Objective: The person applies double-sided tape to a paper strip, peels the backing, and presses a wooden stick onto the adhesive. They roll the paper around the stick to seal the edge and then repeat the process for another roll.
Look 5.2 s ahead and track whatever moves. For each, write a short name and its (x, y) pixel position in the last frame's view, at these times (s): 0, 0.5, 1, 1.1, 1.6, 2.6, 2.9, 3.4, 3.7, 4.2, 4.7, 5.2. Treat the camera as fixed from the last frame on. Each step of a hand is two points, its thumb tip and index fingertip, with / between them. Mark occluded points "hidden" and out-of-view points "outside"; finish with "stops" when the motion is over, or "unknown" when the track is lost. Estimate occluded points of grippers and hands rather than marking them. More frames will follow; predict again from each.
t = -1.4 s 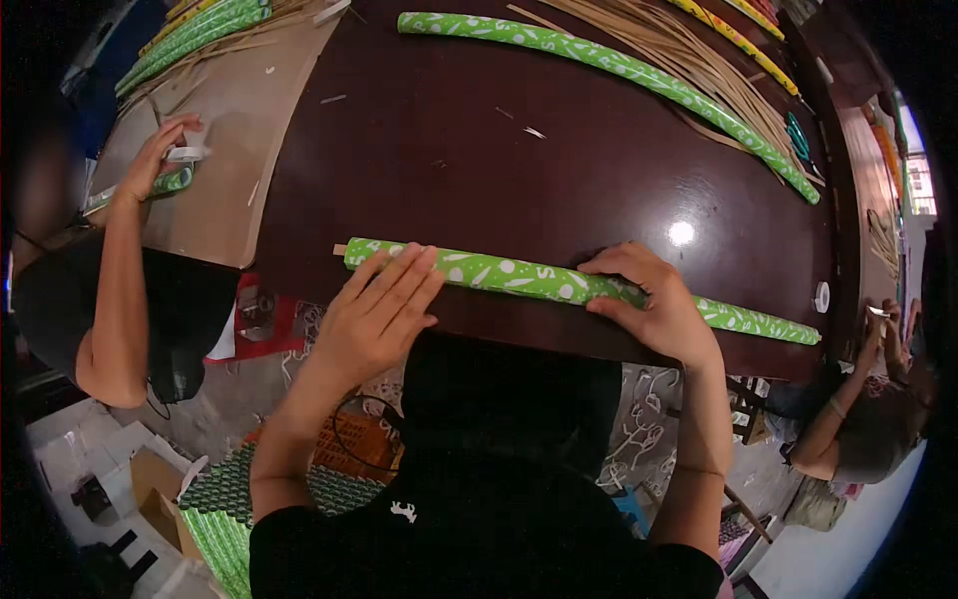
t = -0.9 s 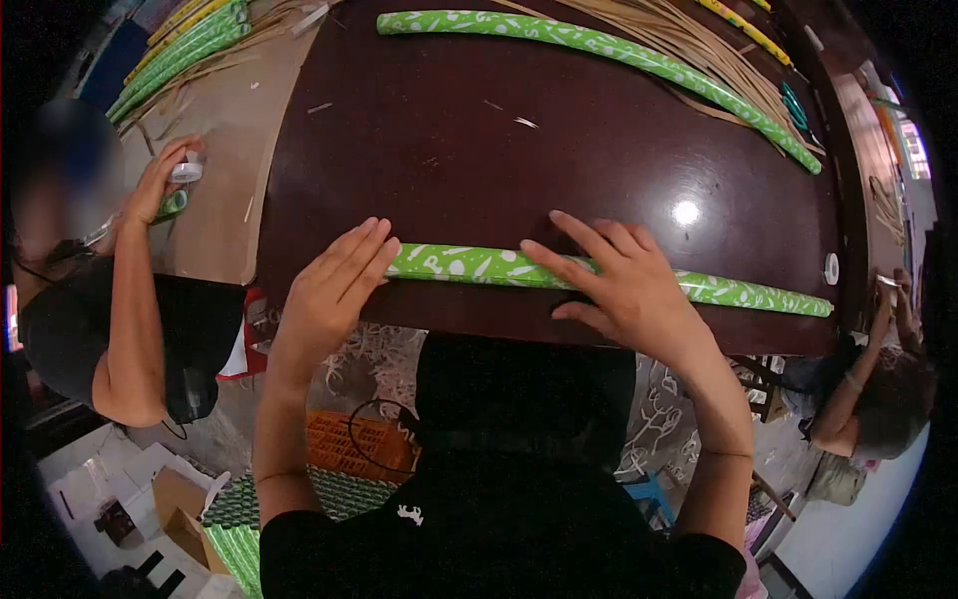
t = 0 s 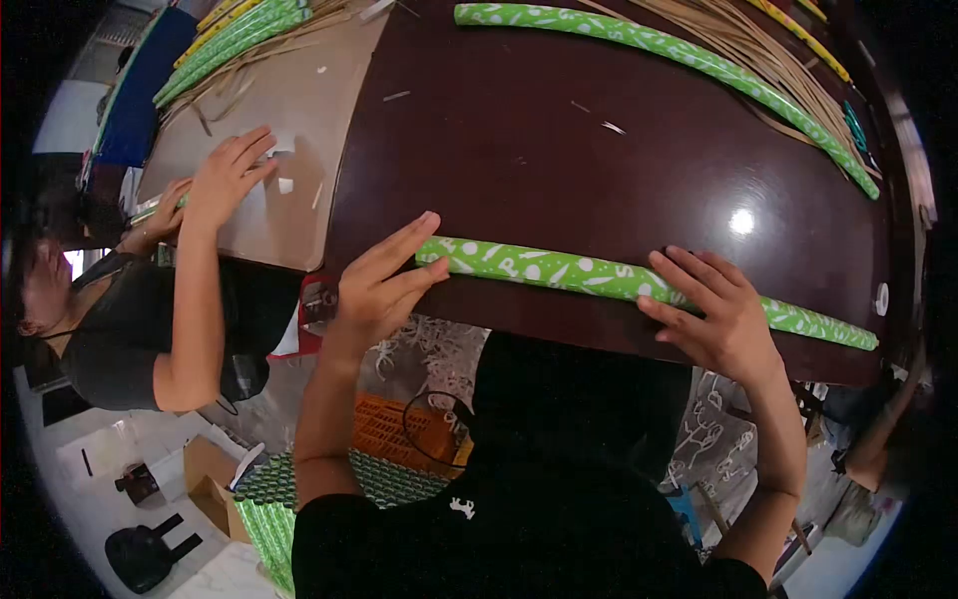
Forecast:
green patterned paper roll with wooden stick: (626, 280) (647, 285) (643, 283) (638, 284) (670, 290) (673, 290) (673, 290) (676, 292) (674, 291) (670, 290) (669, 290) (692, 294)
left hand: (433, 274)/(444, 259) (433, 248)/(410, 196) (380, 246)/(369, 202) (361, 249)/(354, 213) (578, 310)/(586, 257) (561, 322)/(588, 275) unknown
right hand: (664, 336)/(637, 300) (663, 344)/(653, 320) (684, 355)/(683, 336) (688, 358)/(684, 337) (715, 317)/(709, 299) (647, 294)/(648, 268) (658, 303)/(649, 268) (656, 311)/(647, 270) (626, 281)/(640, 266) (618, 284)/(638, 269) (642, 303)/(648, 266) (764, 329)/(772, 273)

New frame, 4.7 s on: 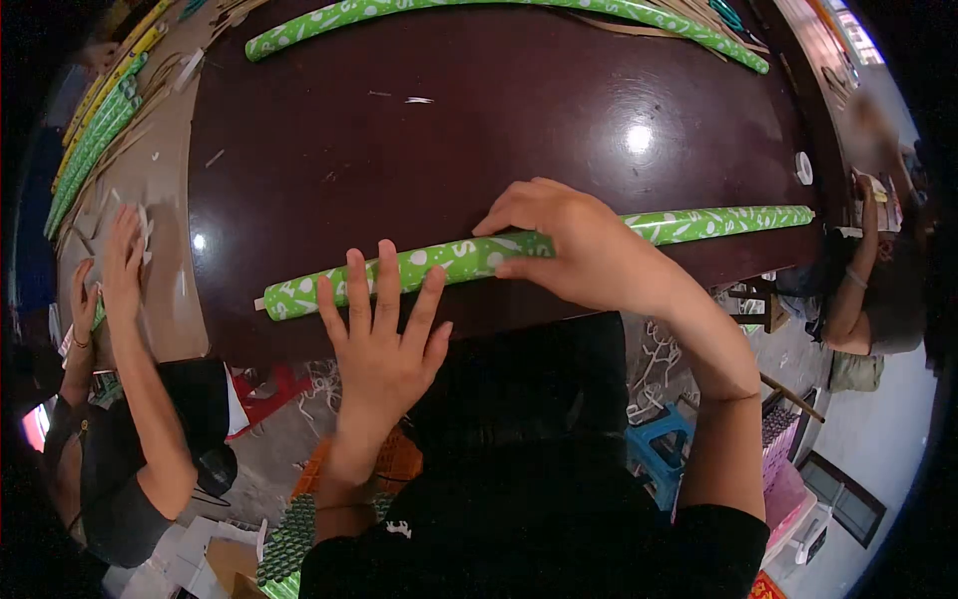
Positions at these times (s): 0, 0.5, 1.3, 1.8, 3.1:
green patterned paper roll with wooden stick: (533, 247) (564, 241) (676, 228) (671, 226) (488, 198)
left hand: (438, 320)/(435, 266) (433, 320)/(435, 267) (428, 313)/(431, 257) (381, 313)/(367, 251) (237, 287)/(214, 245)
right hand: (503, 274)/(496, 231) (669, 247)/(655, 184) (767, 212)/(786, 187) (777, 244)/(792, 196) (789, 178)/(780, 153)

